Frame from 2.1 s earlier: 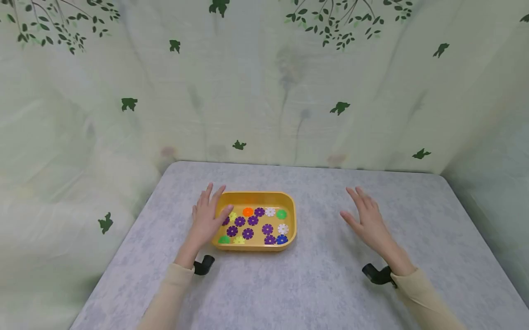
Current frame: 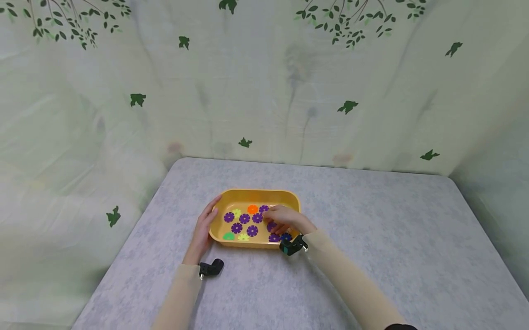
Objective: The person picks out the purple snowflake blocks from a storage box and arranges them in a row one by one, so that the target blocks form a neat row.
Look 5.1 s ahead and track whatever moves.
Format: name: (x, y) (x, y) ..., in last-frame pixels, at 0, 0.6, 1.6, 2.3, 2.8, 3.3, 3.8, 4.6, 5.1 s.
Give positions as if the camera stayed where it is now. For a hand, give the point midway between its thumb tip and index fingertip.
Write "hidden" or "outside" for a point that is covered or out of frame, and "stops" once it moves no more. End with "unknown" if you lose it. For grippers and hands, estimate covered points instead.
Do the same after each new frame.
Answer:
purple snowflake block: (271, 226) (265, 225) (311, 216) (314, 225) stops
purple snowflake block: (257, 218) (257, 218) (257, 218) (257, 218) (257, 218) (257, 218) (258, 218) (259, 218) (280, 208)
right hand: (256, 219) (256, 220) (305, 212) (307, 215) (274, 199) (249, 205) (247, 210) (249, 213) (272, 203)

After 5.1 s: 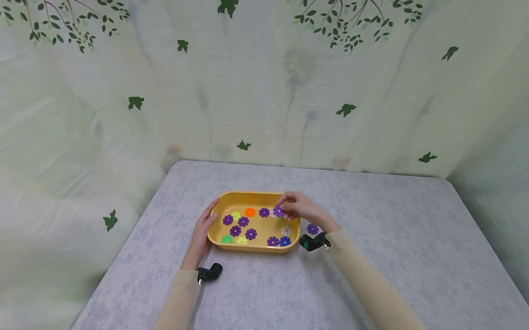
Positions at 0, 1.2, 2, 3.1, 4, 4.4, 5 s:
purple snowflake block: (279, 211) (330, 230) stops
purple snowflake block: (264, 213) (264, 213) (264, 213) (266, 220) (275, 212) (317, 213) (347, 231)
right hand: (271, 206) (322, 221) (263, 201) (254, 218) (267, 206) (309, 208) (340, 226)

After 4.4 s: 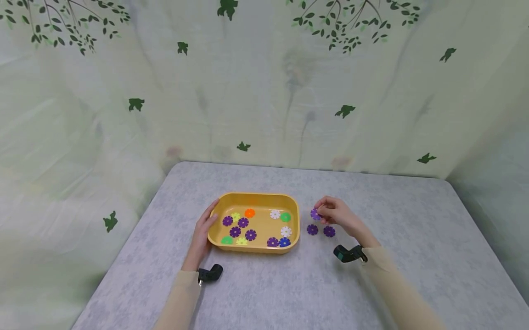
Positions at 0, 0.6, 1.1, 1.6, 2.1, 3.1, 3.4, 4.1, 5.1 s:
purple snowflake block: (316, 214) (346, 232) stops
purple snowflake block: (273, 242) (273, 242) (273, 242) (273, 242) (273, 242) (266, 239) (267, 238) (268, 223) (356, 226)
right hand: (309, 209) (340, 227) (324, 213) (270, 212) (256, 227) (253, 231) (253, 234) (260, 218) (349, 222)

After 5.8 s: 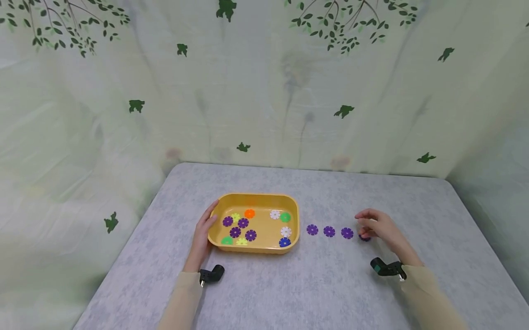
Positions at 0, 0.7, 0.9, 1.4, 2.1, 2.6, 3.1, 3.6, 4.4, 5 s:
purple snowflake block: (250, 236) (250, 236) (250, 236) (250, 236) (251, 234) (254, 232) (269, 217) (314, 212) (380, 236) (381, 237)
right hand: (348, 218) (275, 209) (256, 212) (241, 224) (240, 231) (246, 229) (261, 214) (305, 208) (372, 231) (357, 217)

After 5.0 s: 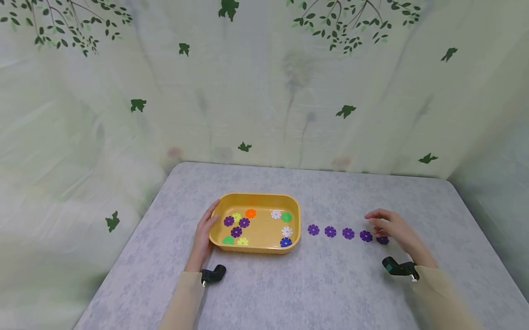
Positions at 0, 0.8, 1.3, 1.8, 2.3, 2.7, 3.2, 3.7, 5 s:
purple snowflake block: (244, 223) (244, 223) (244, 223) (244, 222) (247, 223) (250, 221) (269, 212) (308, 209) (399, 240)
right hand: (358, 217) (258, 210) (238, 212) (234, 218) (236, 222) (239, 219) (259, 208) (300, 204) (391, 233)

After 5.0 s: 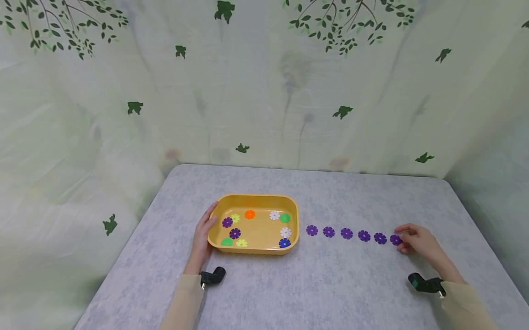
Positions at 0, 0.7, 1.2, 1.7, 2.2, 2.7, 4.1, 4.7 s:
purple snowflake block: (235, 233) (235, 233) (235, 233) (235, 233) (234, 233) (243, 228) (320, 208) (385, 228)
right hand: (389, 233) (311, 210) (257, 210) (230, 220) (223, 228) (232, 227) (311, 204) (377, 222)

